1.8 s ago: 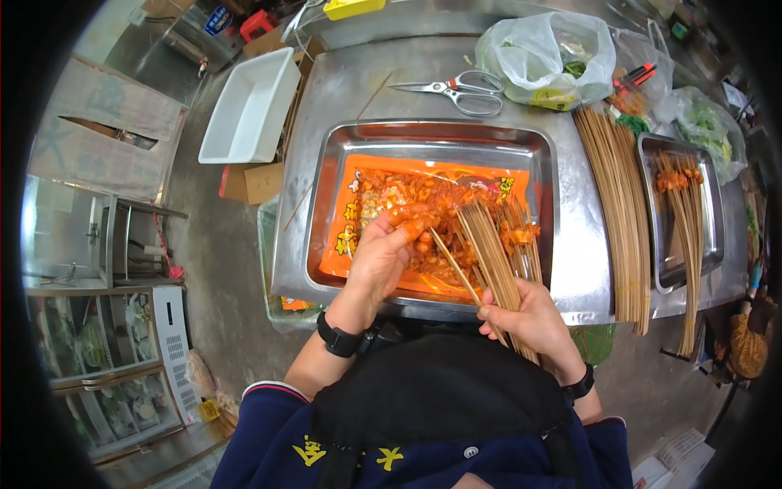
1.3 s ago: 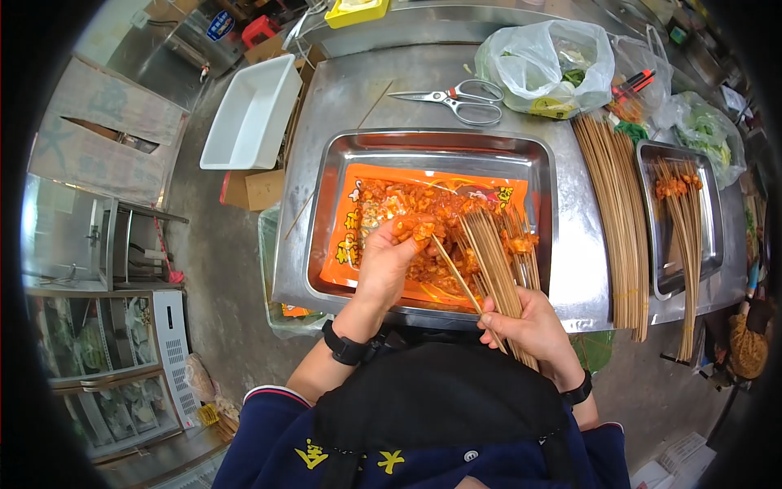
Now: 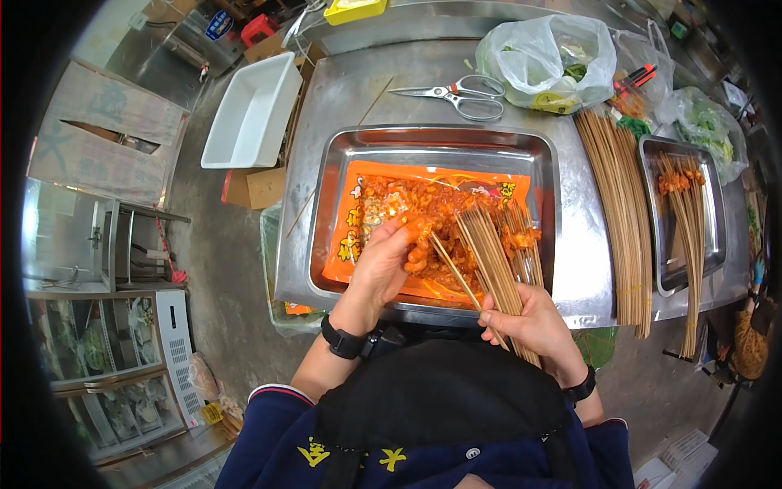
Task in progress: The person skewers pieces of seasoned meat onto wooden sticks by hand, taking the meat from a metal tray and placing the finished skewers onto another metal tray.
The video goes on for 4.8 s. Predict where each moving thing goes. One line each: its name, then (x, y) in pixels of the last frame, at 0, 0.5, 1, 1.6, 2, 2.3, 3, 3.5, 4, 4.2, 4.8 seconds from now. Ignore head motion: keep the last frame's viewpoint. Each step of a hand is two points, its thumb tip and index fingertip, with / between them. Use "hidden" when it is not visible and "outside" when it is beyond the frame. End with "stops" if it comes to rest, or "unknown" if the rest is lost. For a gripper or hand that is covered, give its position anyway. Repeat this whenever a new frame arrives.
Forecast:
piece of seasoned meat: (418, 227) (419, 227) (420, 225) (421, 226) (419, 231) (422, 234) (425, 242) (454, 257) (455, 255) (457, 255) hidden
left hand: (416, 224)/(427, 218) (417, 217)/(432, 217) (414, 219)/(430, 218) (415, 216)/(434, 211) (418, 225)/(431, 214) (422, 236)/(431, 222) (427, 242)/(437, 234) (451, 252)/(461, 250) (452, 250)/(462, 248) (455, 251)/(462, 252) (466, 237)/(472, 241)
right hand: (485, 315)/(485, 308) (486, 314)/(479, 291) stops

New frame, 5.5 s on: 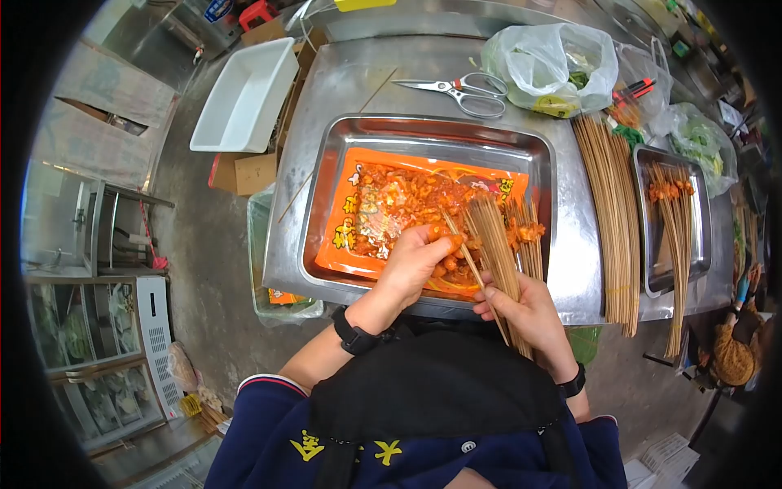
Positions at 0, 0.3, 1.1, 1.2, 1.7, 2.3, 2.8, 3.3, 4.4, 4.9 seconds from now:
pile of seasoned meat: (433, 208) (433, 208) (433, 208) (433, 208) (433, 208) (433, 208) (433, 208) (437, 226) (451, 234) (437, 232)
left hand: (458, 237)/(467, 237) (455, 237)/(464, 240) (456, 233)/(458, 232) (425, 220)/(425, 213) (349, 216)/(350, 201) (351, 260)/(342, 248) (357, 229)/(357, 213) (402, 251)/(385, 233) (430, 209)/(434, 197) (377, 232)/(380, 214)

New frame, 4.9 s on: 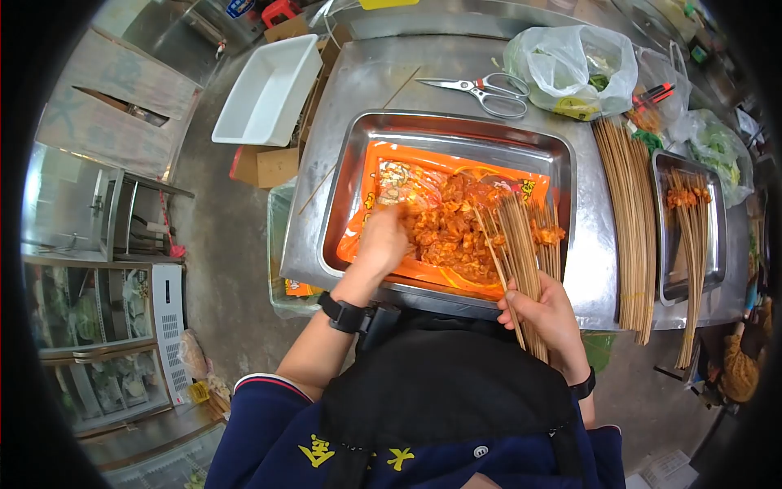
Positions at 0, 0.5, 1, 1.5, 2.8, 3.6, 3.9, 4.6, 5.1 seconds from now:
piece of seasoned meat: hidden hidden (432, 208) (437, 207) (471, 242) hidden hidden (501, 238) (501, 239)
left hand: (397, 226)/(401, 209) (437, 219)/(429, 209) (433, 222)/(443, 212) (437, 212)/(446, 204) (466, 237)/(476, 233) (479, 225)/(482, 224) (477, 236)/(485, 240) (484, 236)/(492, 232) (481, 239)/(489, 228)
right hand: (512, 292)/(510, 287) (507, 295)/(507, 289) (501, 297)/(499, 292) (497, 302)/(498, 295) (499, 303)/(500, 292) (511, 292)/(499, 288) (503, 293)/(494, 288) (510, 291)/(504, 280) (508, 294)/(507, 287)

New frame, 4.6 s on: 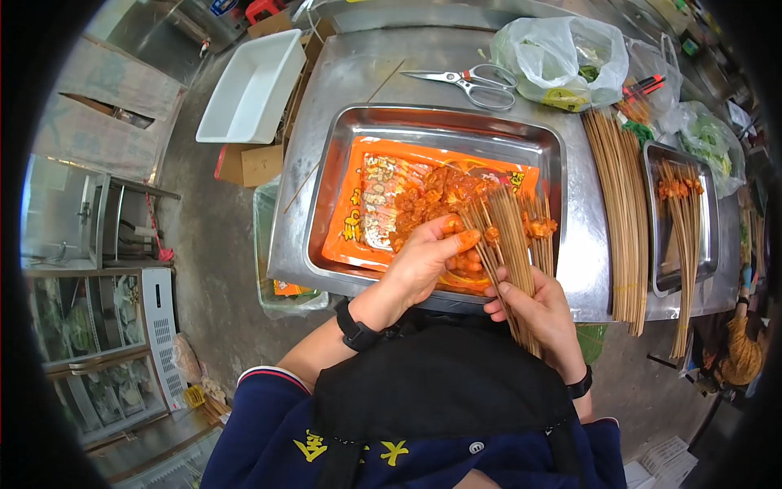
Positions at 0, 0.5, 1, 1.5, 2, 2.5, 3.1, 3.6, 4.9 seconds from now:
piece of seasoned meat: hidden hidden hidden (408, 210) (424, 208) (436, 220) (441, 223) stops
left hand: (474, 232)/(482, 227) (470, 235)/(479, 223) (404, 209)/(401, 194) (412, 208)/(422, 203) (422, 204)/(432, 195) (432, 213)/(442, 203) (437, 216)/(448, 208) (429, 213)/(445, 202) (441, 219)/(454, 207)
right hand: (501, 287)/(495, 276) (500, 290)/(499, 283) (496, 296)/(497, 291) (491, 299)/(493, 294) stops

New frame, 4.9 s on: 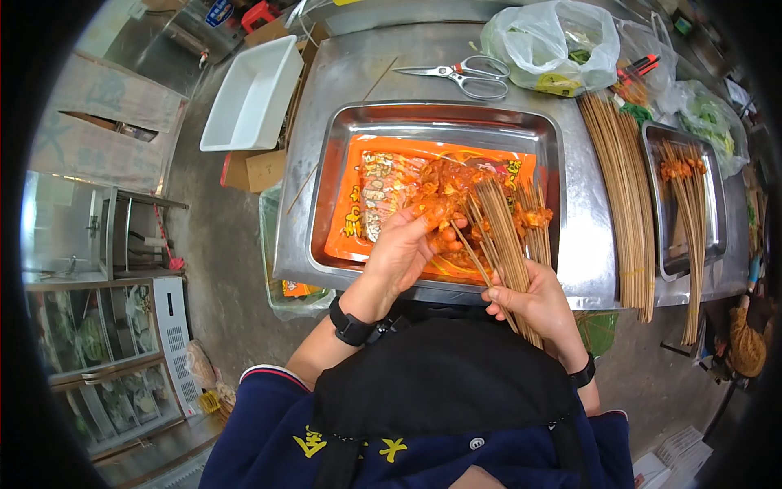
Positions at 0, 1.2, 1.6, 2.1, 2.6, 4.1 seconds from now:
piece of seasoned meat: (439, 211) (475, 231) (477, 231) stops
left hand: (435, 209)/(448, 196) (472, 229)/(477, 231) (456, 207)/(461, 209) stops
right hand: (491, 290)/(494, 281) (504, 278)/(505, 267) (502, 271)/(491, 266) (488, 280)/(480, 274) (498, 273)/(492, 265) (495, 277)/(497, 272)

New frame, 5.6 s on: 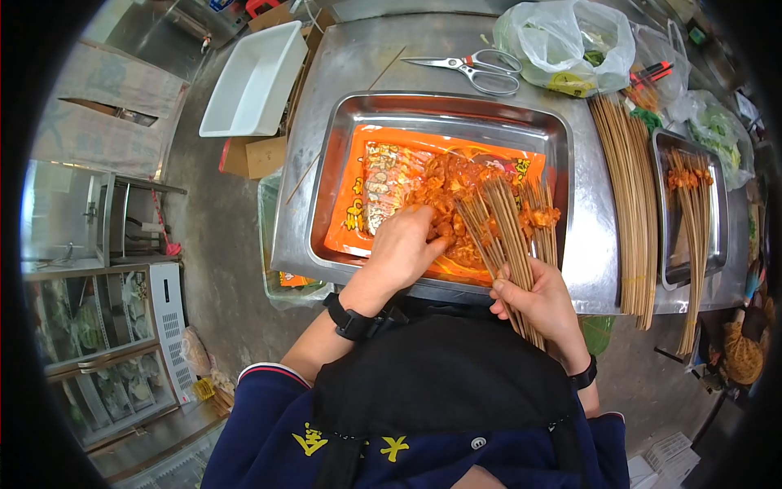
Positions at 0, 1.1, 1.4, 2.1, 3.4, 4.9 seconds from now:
piece of seasoned meat: hidden (435, 192) (438, 194) (441, 204) (475, 238) hidden
left hand: (440, 237)/(427, 227) (437, 195)/(446, 187) (440, 196)/(448, 186) (448, 219)/(454, 194) (469, 228)/(475, 233) (475, 220)/(484, 220)

